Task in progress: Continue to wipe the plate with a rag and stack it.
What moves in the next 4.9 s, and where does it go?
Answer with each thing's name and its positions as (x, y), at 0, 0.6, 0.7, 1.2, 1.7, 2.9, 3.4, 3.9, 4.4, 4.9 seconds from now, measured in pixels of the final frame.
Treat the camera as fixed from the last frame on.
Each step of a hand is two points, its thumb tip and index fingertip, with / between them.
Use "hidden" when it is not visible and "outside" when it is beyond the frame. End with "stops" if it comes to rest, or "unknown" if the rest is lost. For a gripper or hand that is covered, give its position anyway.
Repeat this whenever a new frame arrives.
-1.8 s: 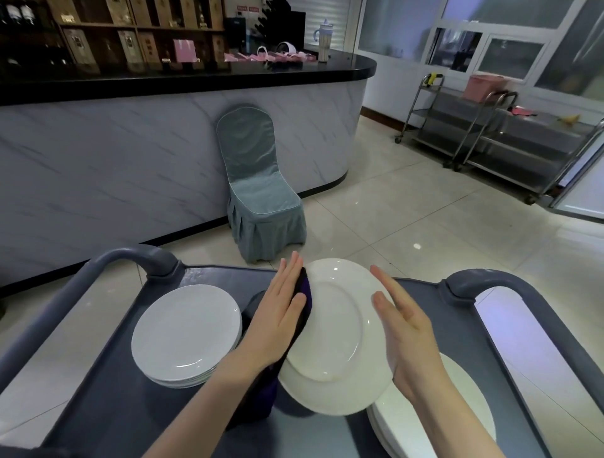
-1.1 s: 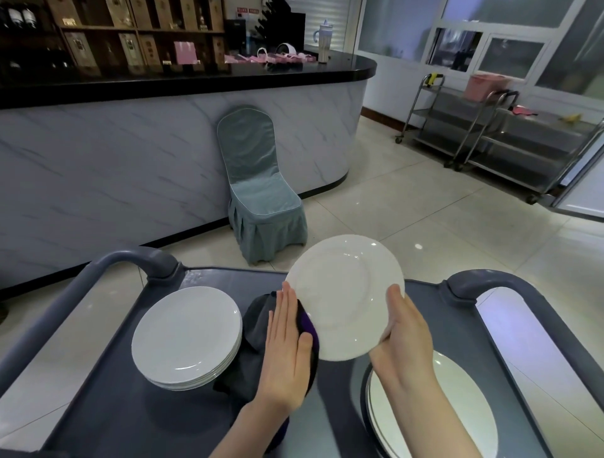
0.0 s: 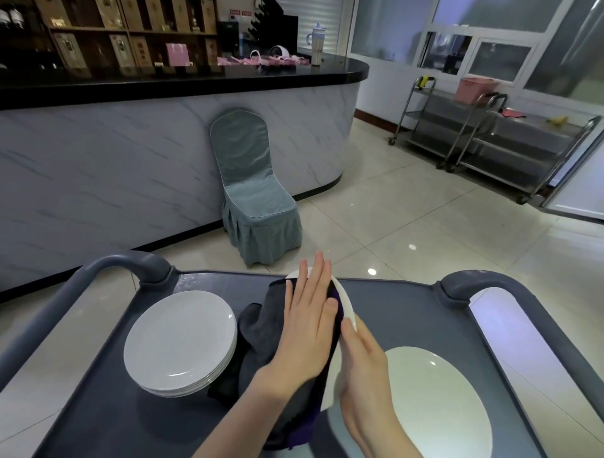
white round plate: (326, 335) (337, 338) (339, 335) (337, 343) (302, 326) (189, 337) (184, 339) (177, 338) stops
white round plate: (428, 408) (428, 408) (428, 408) (428, 408) (428, 408) (428, 408) (428, 408) (428, 408) (412, 417) (407, 417)
dark gray and purple rag: (276, 354) (274, 361) (271, 359) (266, 360) (264, 390) (261, 377) stops
left hand: (327, 297)/(326, 258) (325, 306)/(312, 266) (316, 295)/(304, 258) (313, 305)/(303, 272) (269, 297)/(276, 294) (131, 350)/(136, 328) (128, 349)/(121, 329) (296, 362)/(298, 353) (380, 398)/(373, 375) (373, 404)/(370, 380)
right hand: (340, 322)/(327, 300) (361, 317)/(345, 302) (362, 314)/(346, 300) (362, 322)/(348, 309) (308, 341)/(295, 317) (227, 341)/(231, 317) (229, 336)/(232, 316) (345, 360)/(345, 349) (458, 426)/(468, 392) (462, 430)/(466, 391)

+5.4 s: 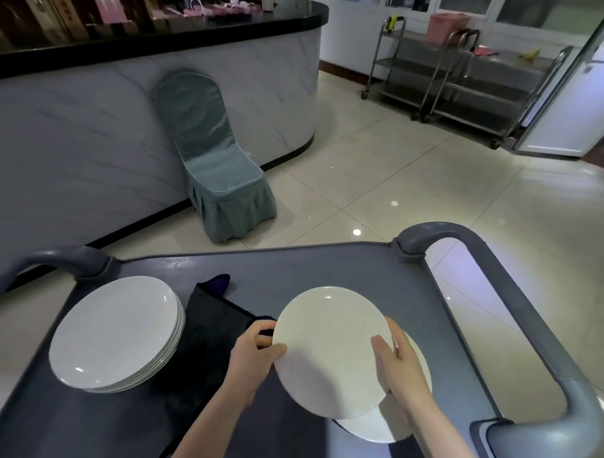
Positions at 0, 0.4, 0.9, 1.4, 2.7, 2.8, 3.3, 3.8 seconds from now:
white round plate: (333, 352) (339, 356) (318, 364) (302, 332) (308, 322) (301, 329) (310, 327) (289, 343)
dark gray and purple rag: (212, 354) (213, 355) (210, 351) (229, 339) (225, 354) (239, 360) (223, 353) (225, 349)
left hand: (283, 349)/(283, 328) (265, 331)/(249, 308) (248, 300)/(240, 307) (267, 366)/(293, 342) (267, 373)/(287, 341) (283, 401)/(308, 366) (264, 345)/(277, 313) (290, 319)/(294, 278)
right hand: (376, 340)/(372, 317) (383, 336)/(377, 319) (363, 336)/(350, 330) (346, 311)/(329, 306) (355, 297)/(338, 295) (348, 299)/(334, 296) (354, 302)/(338, 302) (319, 310)/(302, 303)

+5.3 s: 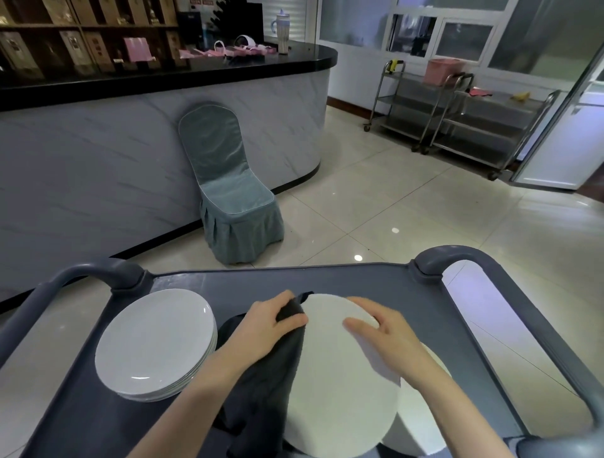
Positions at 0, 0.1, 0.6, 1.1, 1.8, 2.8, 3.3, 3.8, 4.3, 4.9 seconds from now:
white round plate: (340, 376) (339, 384) (319, 332) (335, 345) (332, 344) (327, 371) (331, 359) (326, 358) (325, 355) (320, 372)
dark gray and purple rag: (261, 378) (265, 382) (255, 369) (259, 374) (259, 375) (259, 360) (258, 368) (255, 384) (253, 376) (261, 359)
left hand: (306, 316)/(299, 318) (313, 319)/(304, 323) (264, 300)/(264, 317) (279, 307)/(281, 320) (276, 310)/(277, 323) (305, 309)/(302, 314) (290, 304)/(287, 314) (273, 319)/(273, 334) (277, 307)/(281, 311) (305, 309)/(301, 314)
right hand: (345, 319)/(332, 303) (336, 324)/(324, 309) (357, 311)/(363, 296) (365, 292)/(356, 297) (358, 290)/(349, 298) (329, 306)/(339, 319) (349, 301)/(371, 323) (353, 305)/(372, 331) (351, 299)/(370, 328) (320, 307)/(321, 315)

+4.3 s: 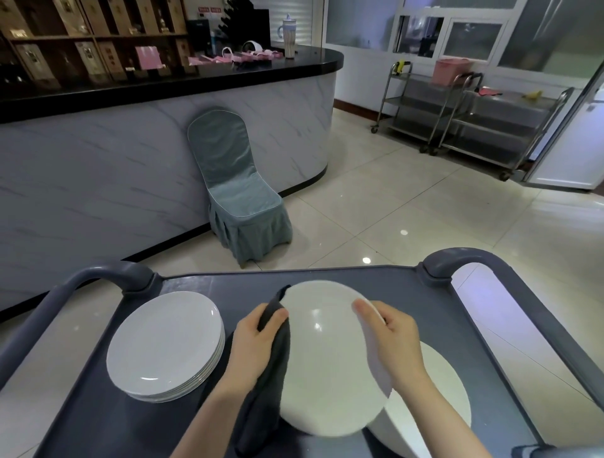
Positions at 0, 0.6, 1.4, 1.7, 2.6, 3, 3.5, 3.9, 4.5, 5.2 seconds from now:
white round plate: (330, 358) (326, 375) (323, 336) (314, 328) (323, 365) (314, 334) (322, 375) (314, 336) (308, 318) (303, 308)
dark gray and purple rag: (260, 378) (267, 361) (255, 367) (254, 371) (261, 360) (258, 375) (260, 360) (247, 367) (275, 380) (248, 347)
left hand: (282, 309)/(287, 314) (311, 312)/(306, 317) (270, 293)/(273, 302) (258, 295)/(264, 303) (301, 307)/(296, 314) (261, 312)/(270, 316) (299, 312)/(295, 321) (262, 293)/(261, 308) (256, 312)/(263, 313) (252, 267)/(272, 279)
right hand: (357, 302)/(376, 331) (325, 310)/(327, 318) (357, 289)/(361, 315) (350, 291)/(350, 288) (318, 307)/(325, 316) (349, 292)/(368, 322) (311, 309)/(335, 324) (331, 286)/(330, 289) (347, 305)/(336, 308) (311, 334)/(295, 313)

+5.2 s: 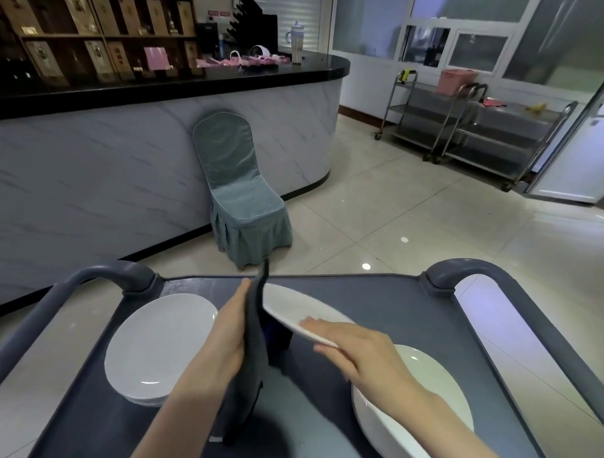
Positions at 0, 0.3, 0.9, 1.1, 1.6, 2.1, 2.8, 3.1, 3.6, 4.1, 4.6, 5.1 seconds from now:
white round plate: (307, 316) (317, 330) (315, 325) (318, 343) (326, 354) (329, 360) (323, 315) (326, 311) (328, 338) (325, 342) (329, 340) (337, 344)
dark gray and purple rag: (250, 354) (274, 336) (272, 355) (276, 359) (278, 364) (276, 364) (277, 363) (271, 363) (275, 361) (270, 362) (265, 362) (268, 366)
left hand: (257, 273)/(275, 285) (307, 295)/(295, 259) (329, 326)/(329, 283) (297, 287)/(297, 261) (303, 287)/(314, 262) (305, 309)/(314, 278) (320, 334)/(321, 293) (316, 347)/(317, 305) (319, 303)/(309, 269) (328, 336)/(339, 304) (315, 328)/(317, 295) (332, 351)/(335, 313)
right hand: (315, 344)/(299, 321) (320, 297)/(317, 334) (336, 296)/(318, 314) (321, 316)/(311, 331) (341, 312)/(341, 282) (355, 313)/(346, 290) (361, 299)/(363, 274) (366, 295)/(369, 270) (358, 316)/(358, 290) (361, 321)/(358, 296) (363, 316)/(360, 291) (378, 320)/(373, 294)

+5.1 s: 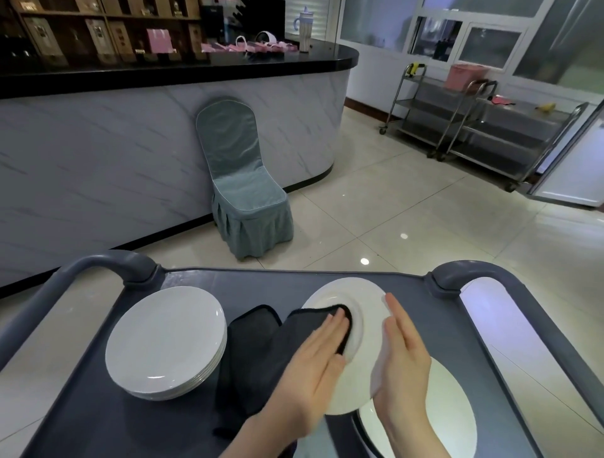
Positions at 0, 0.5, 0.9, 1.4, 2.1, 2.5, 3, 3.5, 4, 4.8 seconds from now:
white round plate: (345, 346) (314, 326) (243, 329) (183, 334) (171, 337) stops
white round plate: (419, 411) (419, 411) (419, 411) (419, 411) (419, 411) (419, 411) (419, 411) (409, 412) (374, 376) (353, 382)
dark gray and purple rag: (272, 364) (260, 379) (260, 379) (260, 379) (260, 379) (260, 379) (260, 379) (260, 379) (260, 379) (267, 371)
left hand: (340, 353)/(344, 315) (287, 303)/(285, 285) (201, 319)/(205, 306) (128, 336)/(130, 314) (115, 349)/(103, 324) (190, 347)/(195, 324) (355, 391)/(349, 375) (364, 402)/(364, 379) (327, 380)/(322, 358) (274, 350)/(291, 330)
right hand: (388, 323)/(384, 297) (323, 316)/(324, 285) (225, 345)/(220, 325) (229, 341)/(225, 319) (213, 332)/(213, 310) (262, 336)/(253, 328) (425, 412)/(436, 389) (455, 430)/(459, 394) (411, 368)/(420, 340) (391, 363)/(393, 339)

